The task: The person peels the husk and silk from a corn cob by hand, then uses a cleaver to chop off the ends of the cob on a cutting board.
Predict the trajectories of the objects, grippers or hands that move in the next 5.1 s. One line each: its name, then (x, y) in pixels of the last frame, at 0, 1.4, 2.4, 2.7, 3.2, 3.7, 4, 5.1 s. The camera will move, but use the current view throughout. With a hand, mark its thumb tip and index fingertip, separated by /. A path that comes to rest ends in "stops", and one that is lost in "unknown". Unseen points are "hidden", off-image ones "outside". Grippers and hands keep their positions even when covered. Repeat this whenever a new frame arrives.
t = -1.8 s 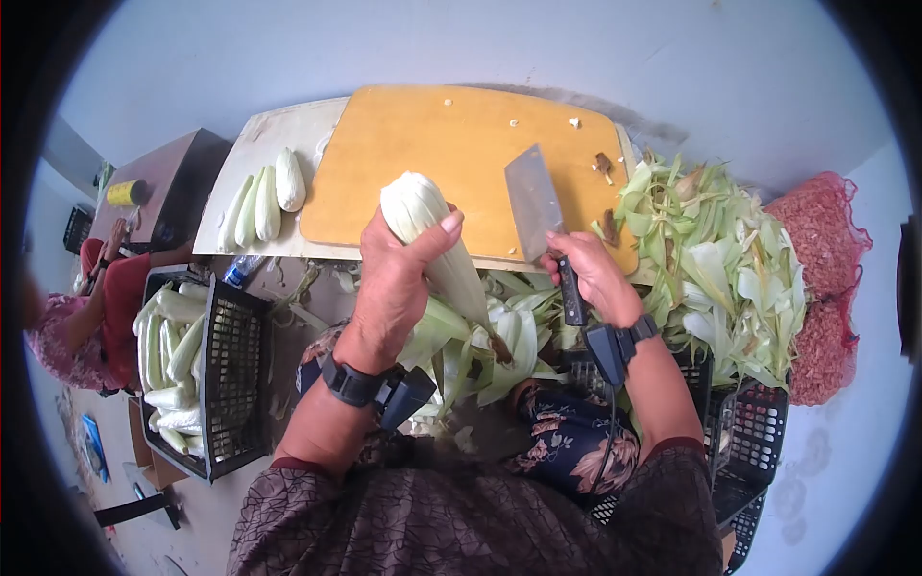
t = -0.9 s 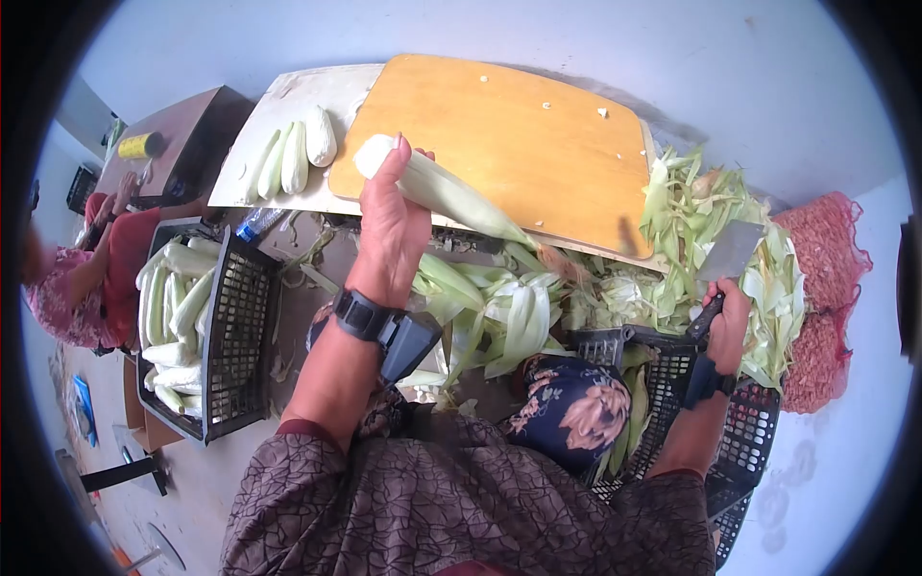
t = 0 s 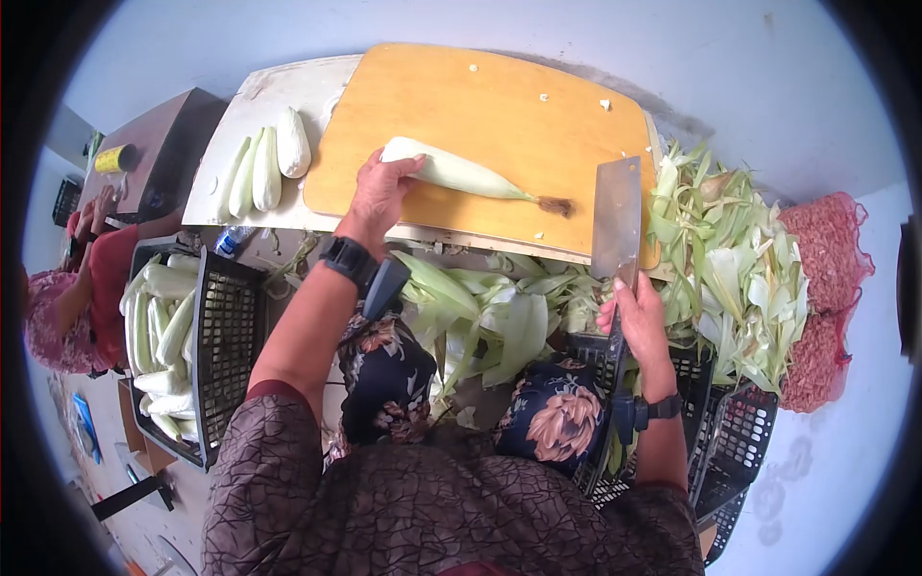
pale green corn cob: (454, 171) (474, 179) (468, 182) (467, 184) stops
steel cleaver: (617, 230) (560, 180) (561, 167) (620, 99) (579, 173) (574, 148) (551, 179) (563, 178)
brown corn silk tip: (555, 206) hidden (584, 146) stops
left hand: (417, 154)/(408, 138) (445, 180)/(433, 175) (437, 180)/(424, 181) (437, 182)/(421, 183) (433, 184)/(420, 185) (434, 188)/(421, 187) stops
right hand: (616, 280)/(613, 276) (571, 232)/(586, 237) (575, 226)/(584, 233) (601, 188)/(609, 195) (582, 222)/(596, 227) (580, 215)/(587, 225) (567, 230)/(580, 234) (575, 231)/(586, 234)

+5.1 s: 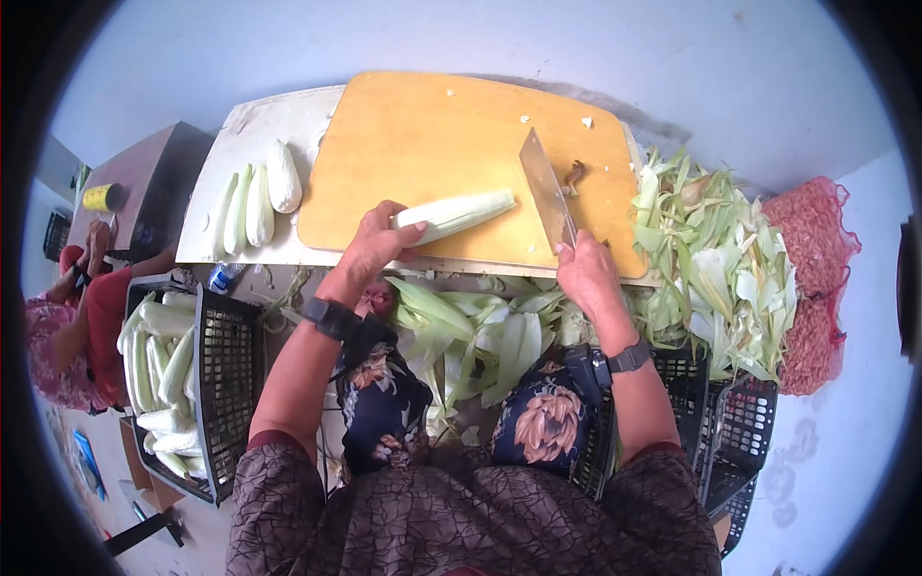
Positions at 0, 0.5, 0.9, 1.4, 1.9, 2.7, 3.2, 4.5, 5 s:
pale green corn cob: (451, 216) (473, 183) (579, 210) (535, 258) (515, 274) (490, 272) (457, 241) (508, 253) (505, 278)
steel cleaver: (547, 197) (568, 217) stops
left hand: (424, 223)/(411, 218) (406, 191)/(433, 199) (478, 224)/(541, 245) (463, 250)/(470, 245) (525, 297)/(529, 229) (506, 318)/(509, 271) (476, 256)/(444, 228) (510, 303)/(478, 252) (504, 322)/(510, 281)
right hand: (563, 248)/(574, 250) (581, 254)/(602, 250) (608, 209)/(561, 179) (493, 298)/(517, 270) (488, 311)/(511, 273) (467, 345)/(469, 304) (443, 334)/(456, 297) (461, 341)/(466, 299) (467, 369)/(465, 317)

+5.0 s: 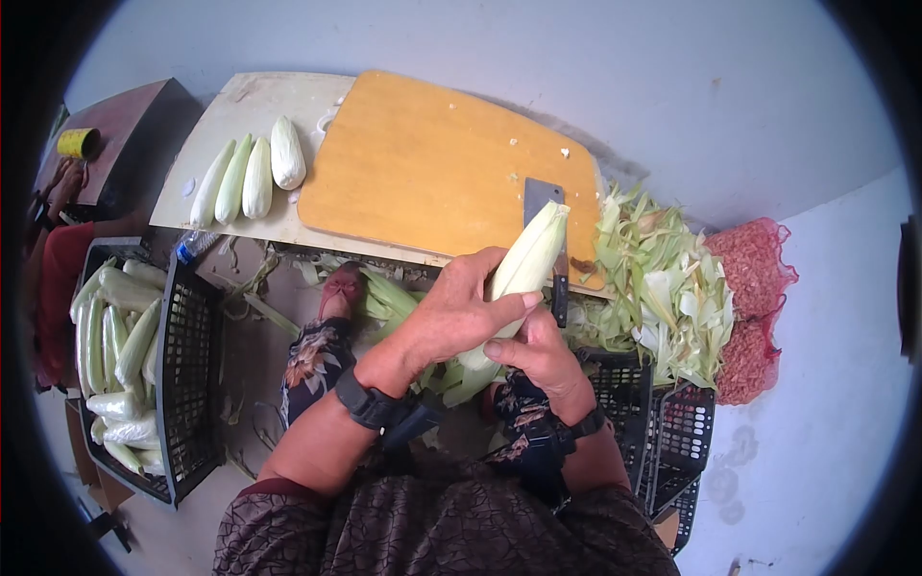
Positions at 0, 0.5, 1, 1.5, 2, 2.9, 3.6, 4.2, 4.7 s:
pale green corn cob: (526, 269) (519, 277) (510, 282) (508, 276) (514, 267) (505, 279) (513, 286) (471, 258) (418, 216)
pale corn husk leaf: hidden hidden hidden hidden hidden hidden (529, 300) (561, 292) (560, 276)
left hand: (531, 302)/(527, 273) (513, 272)/(497, 250) (495, 258)/(485, 259) (484, 255)/(479, 261) (495, 274)/(489, 268) (513, 283)/(518, 247) (515, 310)/(518, 258) (469, 221)/(471, 213) (376, 172)/(382, 165)
right hand: (486, 346)/(480, 303) (486, 333)/(484, 306) (477, 335)/(481, 310) (471, 335)/(475, 310) (472, 326)/(482, 302) (478, 338)/(485, 304) (535, 290)/(534, 298) (617, 270)/(602, 279) (640, 264)/(639, 262)

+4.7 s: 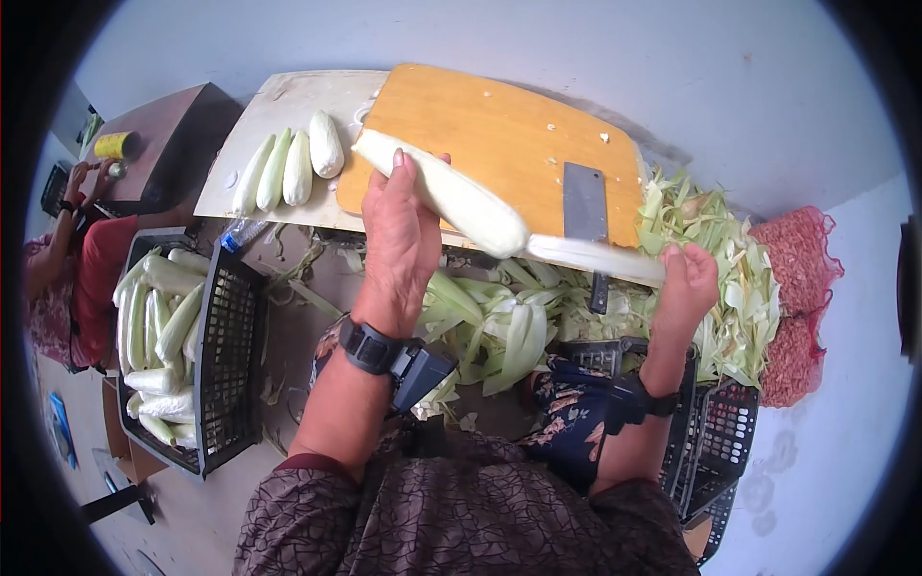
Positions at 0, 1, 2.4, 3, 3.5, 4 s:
pale green corn cob: (447, 194) (470, 219) (517, 207) (508, 213) (529, 216) (549, 231)
pale corn husk leaf: (598, 259) (530, 348) (505, 364) stops
left hand: (402, 153)/(410, 147) (409, 157)/(452, 149) (524, 232)/(519, 193) (511, 243)/(520, 197) (537, 272)/(519, 202) (541, 290)/(534, 210)
right hand: (677, 245)/(677, 244) (509, 321)/(515, 331) (523, 284)/(529, 263) (527, 291)/(535, 271) (550, 263)/(552, 257) (554, 265)/(551, 262)

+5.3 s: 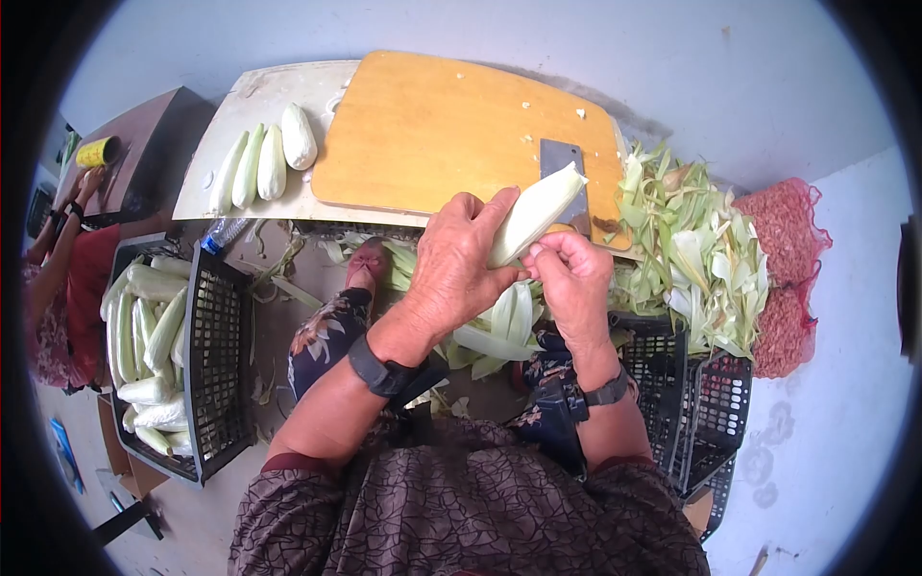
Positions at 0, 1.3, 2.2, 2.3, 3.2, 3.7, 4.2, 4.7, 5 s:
pale green corn cob: (532, 216) (446, 201) (445, 172) (435, 174) (436, 195) (492, 235) (531, 214) (533, 245) (477, 227)
pale corn husk leaf: hidden (581, 230) (489, 284) (487, 286) hidden hidden hidden hidden hidden
left hand: (513, 275)/(511, 190) (442, 171)/(454, 176) (460, 179)/(454, 155) (444, 168)/(441, 153) (388, 171)/(429, 160) (458, 194)/(506, 202) (483, 191)/(517, 219) (532, 290)/(534, 223) (491, 192)/(499, 197)
right hand: (535, 246)/(531, 249) (624, 245)/(619, 245) (468, 271)/(498, 273) (463, 273)/(494, 284) (454, 319)/(470, 258) (482, 289)/(518, 206) (550, 245)/(588, 200) (544, 259)/(559, 213) (582, 223)/(604, 219)

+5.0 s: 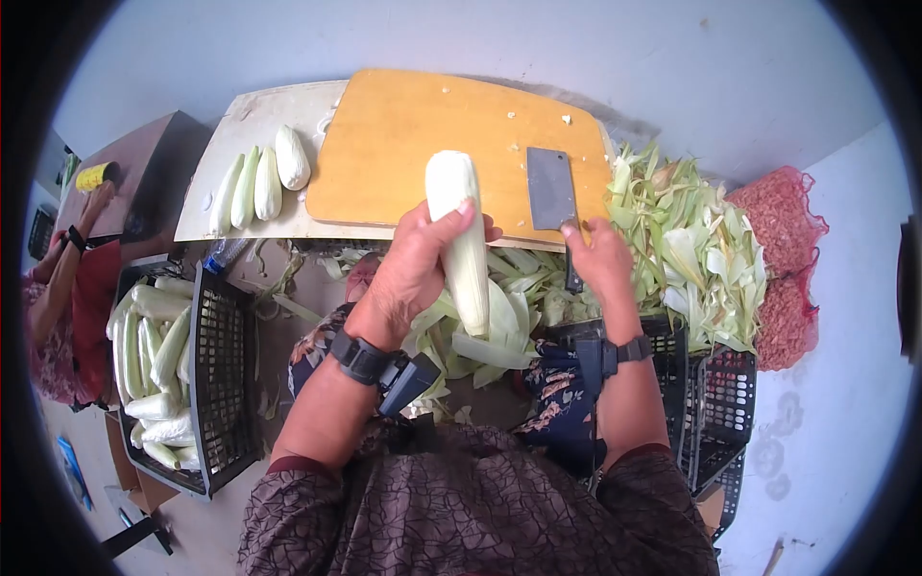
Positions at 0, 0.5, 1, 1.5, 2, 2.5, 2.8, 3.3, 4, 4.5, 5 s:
pale green corn cob: (460, 238) (455, 226) (453, 222) (474, 225) (478, 221) (480, 226) (486, 225) (485, 237) (515, 311) (479, 257) (482, 222)
steel cleaver: (553, 197) (548, 196) (693, 122) (664, 162) (442, 315) (443, 327) (447, 329) (449, 353) (517, 198) (635, 171) (466, 312)
left hand: (470, 203)/(480, 207) (438, 193)/(457, 190) (481, 226)/(461, 191) (507, 255)/(477, 197) (493, 237)/(470, 195) (498, 238)/(478, 208) (505, 247)/(482, 210) (496, 249)/(479, 221) (523, 318)/(524, 283) (503, 252)/(489, 213) (496, 247)/(480, 219)
right hand: (569, 227)/(591, 222) (552, 239)/(554, 251) (637, 197)/(639, 187) (605, 239)/(608, 236) (516, 302)/(545, 256) (516, 307)/(553, 261) (520, 305)/(557, 258) (529, 305)/(556, 262) (573, 248)/(580, 244) (601, 236)/(603, 248) (544, 291)/(563, 264)

